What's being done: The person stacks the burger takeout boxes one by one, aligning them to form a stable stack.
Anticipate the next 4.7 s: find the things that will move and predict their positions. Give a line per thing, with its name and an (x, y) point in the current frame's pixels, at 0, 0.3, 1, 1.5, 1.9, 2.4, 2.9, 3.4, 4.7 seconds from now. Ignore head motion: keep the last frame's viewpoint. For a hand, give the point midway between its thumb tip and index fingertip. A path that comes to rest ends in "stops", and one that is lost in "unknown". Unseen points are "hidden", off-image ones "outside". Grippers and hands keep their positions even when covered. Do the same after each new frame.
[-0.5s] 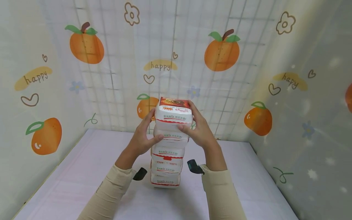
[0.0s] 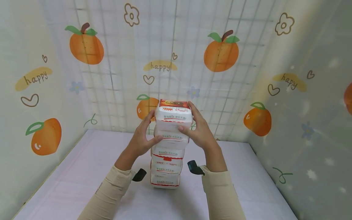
right hand: (194, 113) (195, 114) (194, 114) (193, 117) (195, 116) (196, 115) (196, 116) (197, 115) (196, 121)

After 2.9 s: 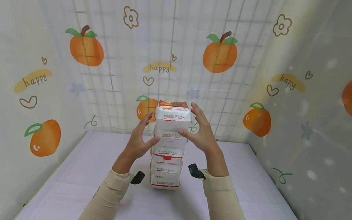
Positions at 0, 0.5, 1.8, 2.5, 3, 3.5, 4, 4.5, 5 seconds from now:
right hand: (195, 116) (196, 116) (196, 121) (194, 119) (195, 118) (194, 119) (194, 119) (195, 120) (196, 129)

